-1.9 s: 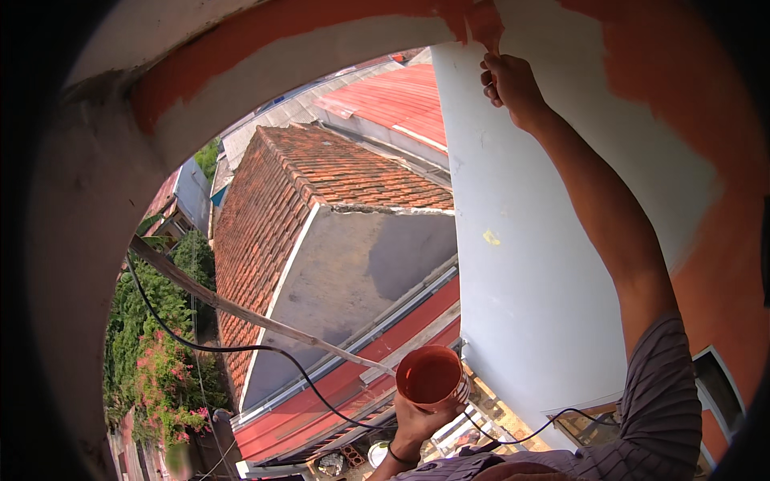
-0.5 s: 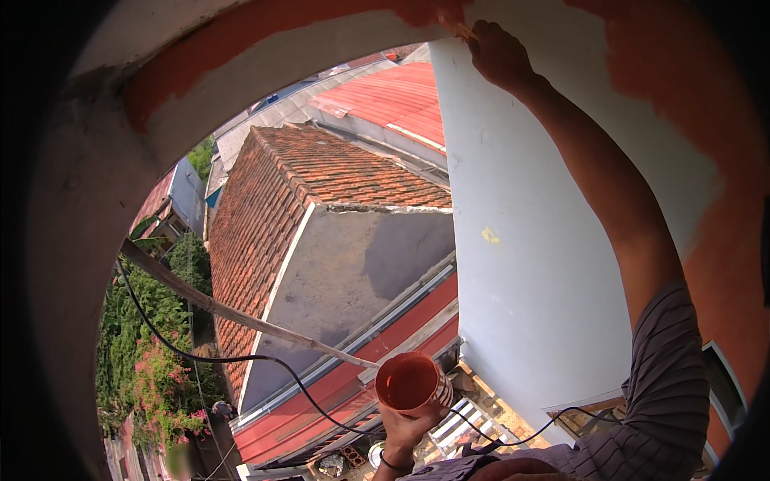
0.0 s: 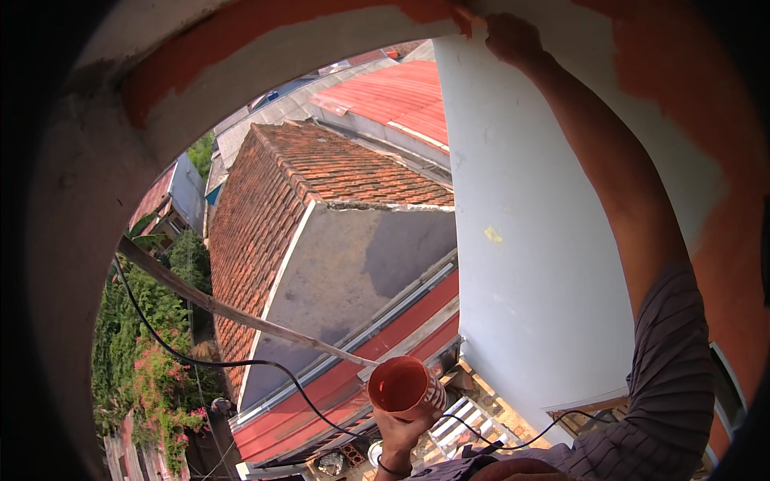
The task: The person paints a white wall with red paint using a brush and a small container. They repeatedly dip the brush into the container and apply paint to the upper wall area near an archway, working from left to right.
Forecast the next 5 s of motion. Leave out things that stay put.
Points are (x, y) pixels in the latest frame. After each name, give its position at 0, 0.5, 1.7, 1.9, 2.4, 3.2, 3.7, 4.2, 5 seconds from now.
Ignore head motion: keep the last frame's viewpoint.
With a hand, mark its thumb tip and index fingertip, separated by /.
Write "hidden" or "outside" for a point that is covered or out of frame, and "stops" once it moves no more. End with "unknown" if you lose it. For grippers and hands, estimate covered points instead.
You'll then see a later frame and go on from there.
red-stained paintbrush: (472, 19) (462, 15) (571, 249) (572, 322) (585, 342) (596, 347) (596, 349) (588, 358) (572, 359)
small red paint container: (405, 390) (409, 388) (451, 368) (506, 372) (553, 377) (560, 387) (559, 390) (550, 394) (531, 395)
left hand: (438, 414)/(410, 374) (442, 415)/(411, 372) (485, 402)/(461, 353) (532, 407)/(512, 353) (568, 428)/(554, 354) unknown
right hand: (495, 35)/(489, 24) (480, 29)/(472, 18) (541, 287)/(536, 287) (551, 342)/(530, 345) (552, 387)/(551, 367) (575, 387)/(560, 377) (569, 393)/(556, 377) (574, 383)/(554, 378) (559, 385)/(533, 379)

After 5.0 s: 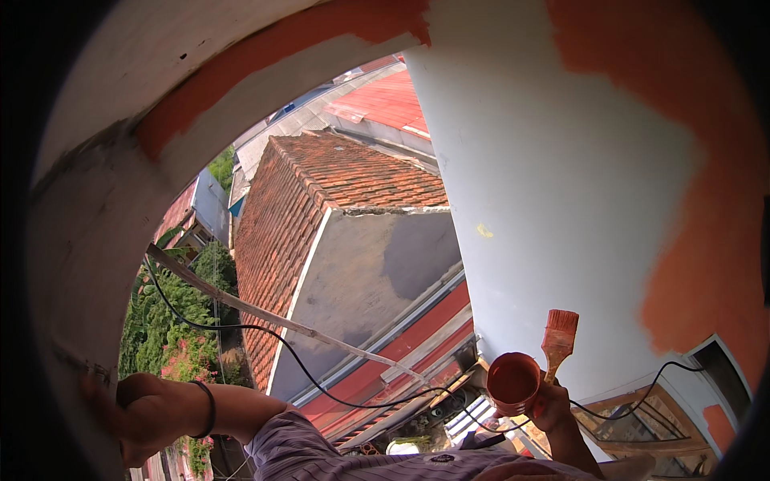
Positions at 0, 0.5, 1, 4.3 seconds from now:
red-stained paintbrush: (556, 349) (557, 346) (547, 336) (514, 334)
small red paint container: (514, 384) (517, 380) (508, 372) (487, 366)
right hand: (541, 374)/(517, 368) (542, 370)/(518, 365) (538, 361)/(511, 356) (511, 355)/(485, 354)

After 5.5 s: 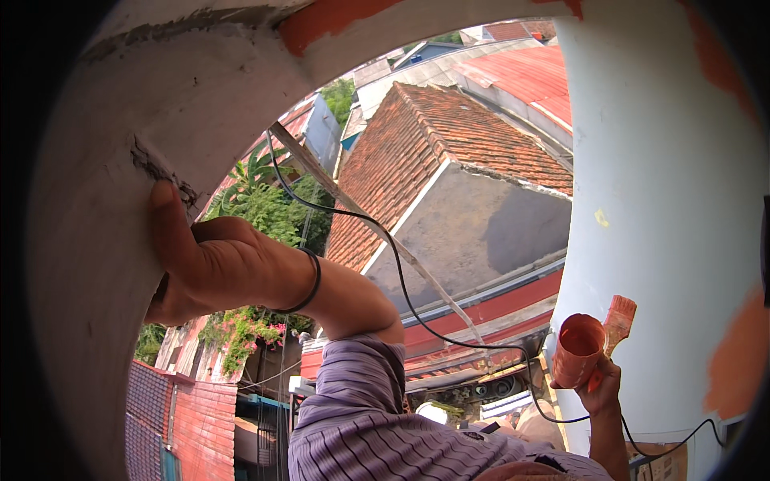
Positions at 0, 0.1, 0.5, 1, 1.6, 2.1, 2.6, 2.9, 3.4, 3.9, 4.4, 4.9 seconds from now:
red-stained paintbrush: (614, 333) (615, 334) (616, 329) (584, 299) (571, 287) (562, 266) (558, 244) (556, 242) (566, 243) (547, 271) (513, 227) (359, 55)
small red paint container: (577, 350) (579, 352) (577, 347) (549, 326) (542, 313) (535, 293) (527, 270) (523, 269) (531, 268) (507, 304) (444, 346) (428, 413)
left hand: (159, 183)/(118, 235) (162, 182)/(118, 233) (155, 177)/(121, 213) (123, 257)/(97, 270) (130, 280)/(113, 250) (119, 274)/(82, 306) (106, 285)/(80, 304) unknown
right hand: (601, 348)/(582, 336) (601, 350)/(583, 337) (601, 344)/(580, 332) (575, 316)/(550, 315) (562, 304)/(538, 305) (556, 280)/(530, 281) (552, 257)/(525, 260) (549, 256)/(523, 257) (556, 256)/(530, 258) (535, 288)/(510, 287) (500, 260)/(491, 271) (385, 58)/(390, 55)

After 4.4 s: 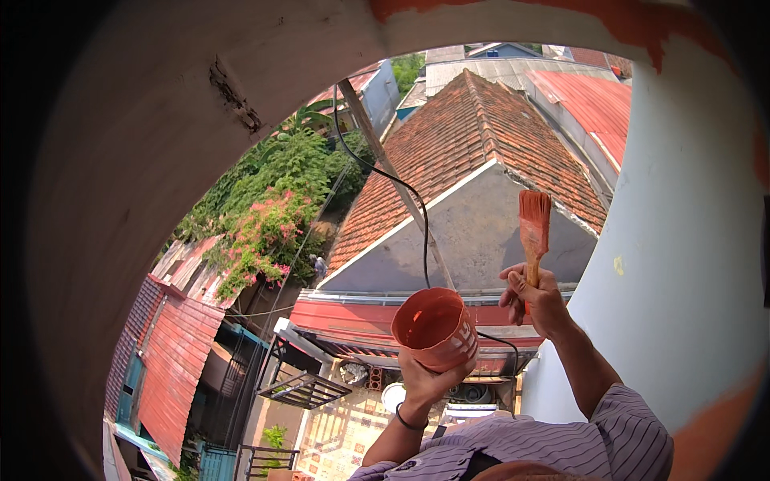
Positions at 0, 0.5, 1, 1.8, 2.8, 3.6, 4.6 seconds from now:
red-stained paintbrush: (534, 242) (439, 38) (411, 18) (406, 15) (457, 14) (469, 23) (504, 6)
small red paint container: (436, 329) (400, 387) (390, 400) (385, 401) (346, 424) (347, 401) (366, 390)
left hand: (474, 364)/(442, 317) (437, 412)/(400, 372) (430, 423)/(385, 385) (423, 421)/(382, 388) (382, 435)/(335, 411) (382, 418)/(339, 390) (402, 412)/(351, 375)
right hand: (513, 268)/(501, 276) (463, 48)/(468, 46) outside (416, 5)/(420, 9) (451, 20)/(451, 14) (474, 27)/(469, 17) (510, 15)/(512, 12)

